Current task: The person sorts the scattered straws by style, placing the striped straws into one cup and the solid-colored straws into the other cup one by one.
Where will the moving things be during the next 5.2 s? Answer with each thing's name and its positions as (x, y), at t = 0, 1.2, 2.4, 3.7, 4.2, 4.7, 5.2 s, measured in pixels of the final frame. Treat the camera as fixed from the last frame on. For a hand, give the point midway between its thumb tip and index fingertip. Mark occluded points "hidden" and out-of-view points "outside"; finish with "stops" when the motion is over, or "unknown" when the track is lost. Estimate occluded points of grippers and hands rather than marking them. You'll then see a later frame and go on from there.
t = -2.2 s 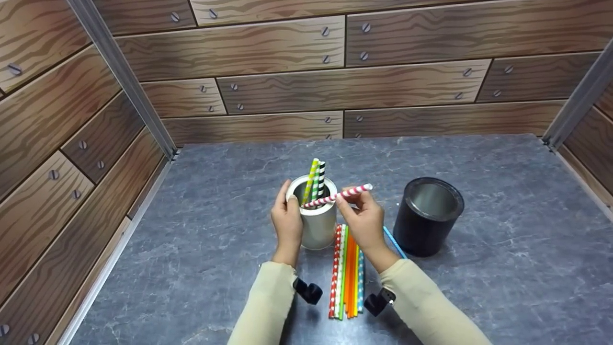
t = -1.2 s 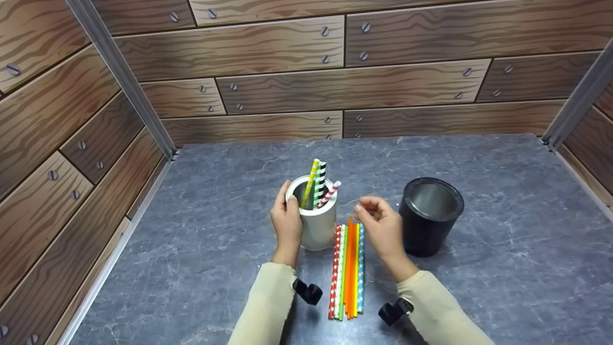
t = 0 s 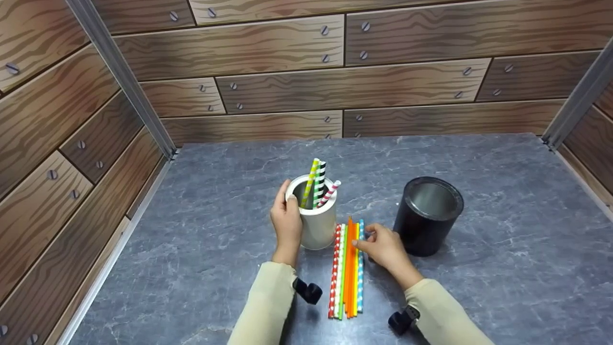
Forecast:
blue and white striped straw: (361, 265) (364, 264) (364, 246) (366, 174) (359, 181) (341, 195) (328, 203)
right hand: (367, 239) (367, 244) (370, 223) (384, 168) (379, 181) (358, 195) (345, 206)

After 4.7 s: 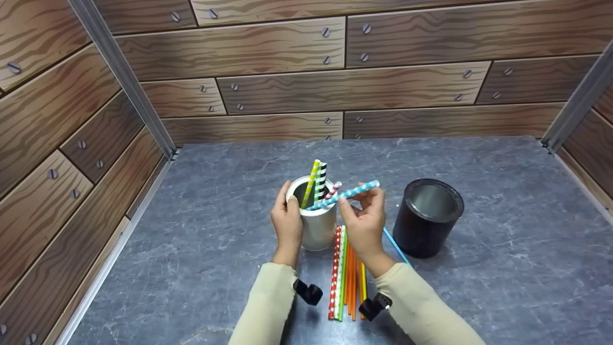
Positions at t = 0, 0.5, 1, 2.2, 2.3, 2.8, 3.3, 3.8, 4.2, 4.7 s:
blue and white striped straw: (341, 196) (327, 204) (325, 191) stops
white pale-patterned straw: (340, 272) (340, 272) (340, 272) (340, 272) (340, 272) (339, 271) (340, 270) (341, 269) (344, 262) (345, 246)
right hand: (358, 197) (346, 207) (353, 215) (351, 247) (350, 248) (349, 249) (347, 249) (348, 244) (352, 238) (357, 221)

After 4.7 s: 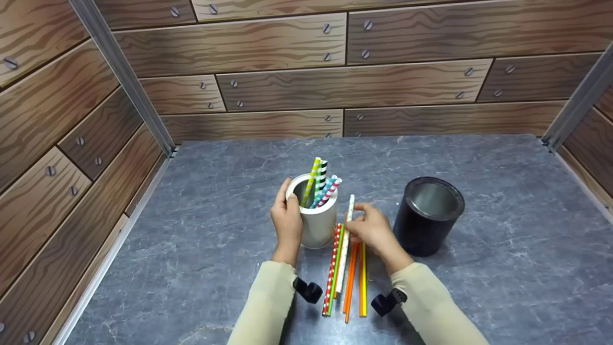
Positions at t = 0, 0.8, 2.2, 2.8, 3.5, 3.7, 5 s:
white pale-patterned straw: (345, 244) (355, 203) (350, 191) (322, 199) stops
right hand: (357, 219) (372, 184) (374, 189) (357, 201) (353, 214) (344, 226) (346, 240)

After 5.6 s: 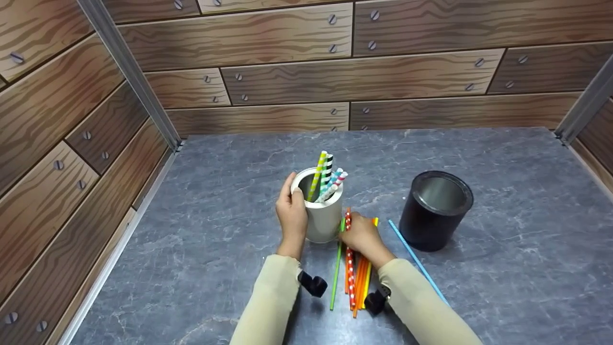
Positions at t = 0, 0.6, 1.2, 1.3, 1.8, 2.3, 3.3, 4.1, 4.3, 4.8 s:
red straw with white dots: (351, 261) (351, 261) (355, 246) (355, 240) (358, 213) (374, 181) (361, 181) (336, 191) (332, 192) (331, 192)
right hand: (353, 234) (354, 229) (361, 212) (363, 207) (373, 181) (399, 158) (387, 176) (347, 189) stops

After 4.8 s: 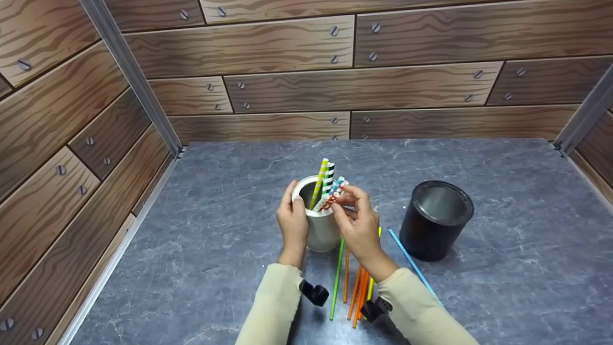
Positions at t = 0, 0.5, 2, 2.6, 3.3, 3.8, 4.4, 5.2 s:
solid green straw: (338, 273) (338, 273) (338, 273) (338, 273) (338, 273) (338, 274) (348, 276) (354, 276)
left hand: (306, 193) (305, 194) (306, 187) (325, 206) (343, 259) (346, 263) (354, 263) (361, 265)
right hand: (346, 200) (348, 200) (443, 192) (474, 199) (478, 201) (470, 203) stops

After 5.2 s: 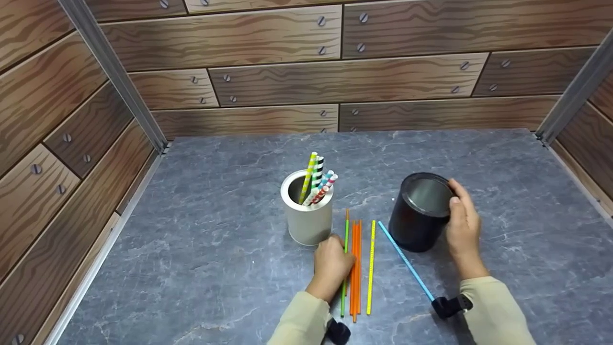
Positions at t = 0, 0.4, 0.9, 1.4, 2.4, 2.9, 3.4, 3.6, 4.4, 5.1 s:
solid green straw: (345, 267) (344, 266) (358, 254) (377, 225) (403, 165) (411, 183) (422, 187) (423, 187) (426, 190) (433, 186)
left hand: (351, 257) (353, 257) (367, 243) (386, 219) (410, 170) (419, 189) (427, 198) (426, 201) (427, 202) (409, 203)

